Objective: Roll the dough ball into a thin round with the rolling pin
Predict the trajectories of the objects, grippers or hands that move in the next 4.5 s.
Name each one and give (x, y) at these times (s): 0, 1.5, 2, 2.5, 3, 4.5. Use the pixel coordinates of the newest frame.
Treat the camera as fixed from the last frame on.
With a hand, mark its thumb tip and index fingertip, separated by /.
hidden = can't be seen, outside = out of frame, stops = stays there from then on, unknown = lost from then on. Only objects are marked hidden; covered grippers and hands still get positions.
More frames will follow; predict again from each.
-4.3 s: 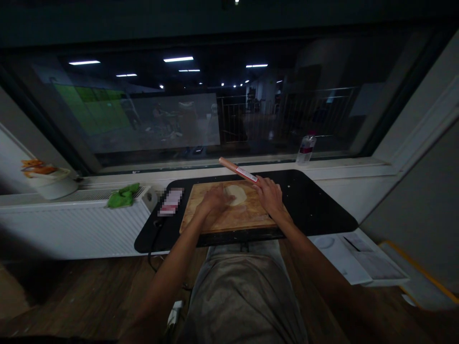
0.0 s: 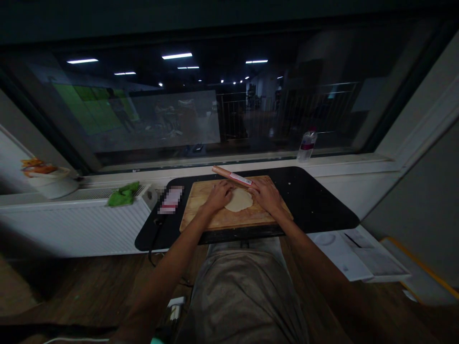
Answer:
left hand: (229, 192)/(235, 189) (235, 191)/(238, 190) (235, 192)/(242, 187) (234, 192)/(240, 187) (235, 192)/(241, 187) (238, 192)/(242, 189)

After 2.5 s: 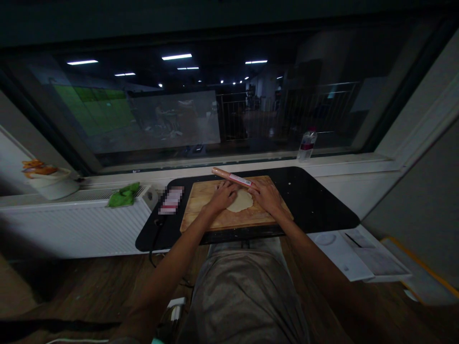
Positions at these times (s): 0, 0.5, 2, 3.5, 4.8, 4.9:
left hand: (234, 192)/(240, 187) (235, 192)/(241, 187) (238, 192)/(242, 189) (241, 210)/(234, 189) (230, 189)/(232, 192) (230, 189)/(233, 190)

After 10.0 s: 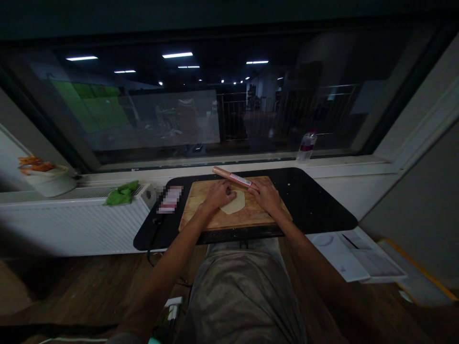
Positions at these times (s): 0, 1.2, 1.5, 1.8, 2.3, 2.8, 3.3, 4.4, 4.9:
wooden rolling pin with red and white label: (240, 181) (240, 181) (240, 181) (240, 181) (240, 182) (240, 180) (240, 181) (230, 192) (232, 196)
left hand: (233, 193)/(231, 192) (245, 211)/(241, 198) (243, 201)/(235, 193) (234, 193)/(233, 185) (230, 193)/(226, 190) (230, 193)/(228, 189) (231, 194)/(230, 189) (213, 177)/(213, 178) unknown
right hand: (250, 188)/(247, 180) (250, 189)/(247, 181) (250, 188)/(247, 181) (250, 188)/(246, 180) (249, 189)/(248, 181) (249, 189)/(247, 180) (250, 188)/(247, 180) (246, 197)/(241, 188) (245, 183)/(247, 186)

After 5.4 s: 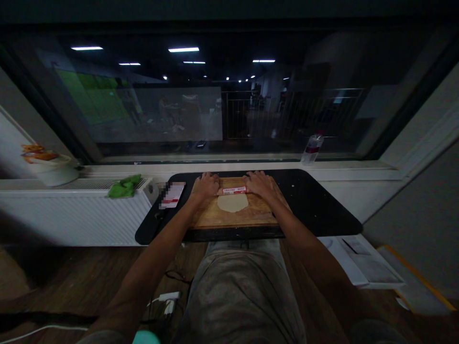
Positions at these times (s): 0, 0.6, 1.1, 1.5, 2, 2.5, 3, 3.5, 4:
right hand: (244, 176)/(246, 177) (246, 176)/(249, 173) (248, 183)/(248, 178) (247, 186)/(248, 185) (252, 190)/(255, 193) (252, 182)/(252, 183) (249, 182)/(248, 180) (252, 184)/(252, 187) (250, 193)/(255, 191)

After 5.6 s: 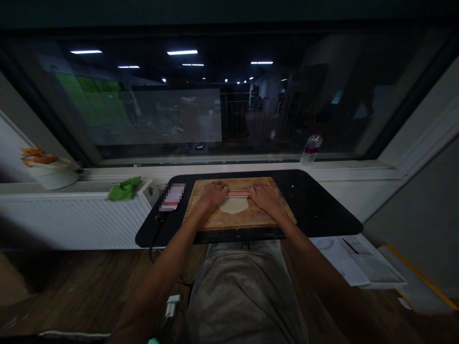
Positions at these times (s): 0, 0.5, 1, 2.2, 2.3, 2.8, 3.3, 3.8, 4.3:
wooden rolling pin with red and white label: (237, 194) (238, 204) (238, 203) (238, 205) (238, 208) (238, 204) (234, 191) (233, 199) (235, 206)
left hand: (225, 189)/(226, 190) (225, 201)/(225, 196) (228, 202)/(227, 192) (231, 208)/(228, 201) (232, 210)/(229, 202) (231, 205)/(229, 198) (225, 194)/(222, 190) (224, 202)/(220, 195) (224, 209)/(220, 201)
right hand: (251, 186)/(253, 191) (251, 201)/(250, 200) (244, 202)/(246, 194) (245, 208)/(248, 203) (245, 210)/(248, 204) (243, 203)/(245, 197) (242, 188)/(243, 189) (243, 198)/(245, 195) (243, 207)/(244, 196)

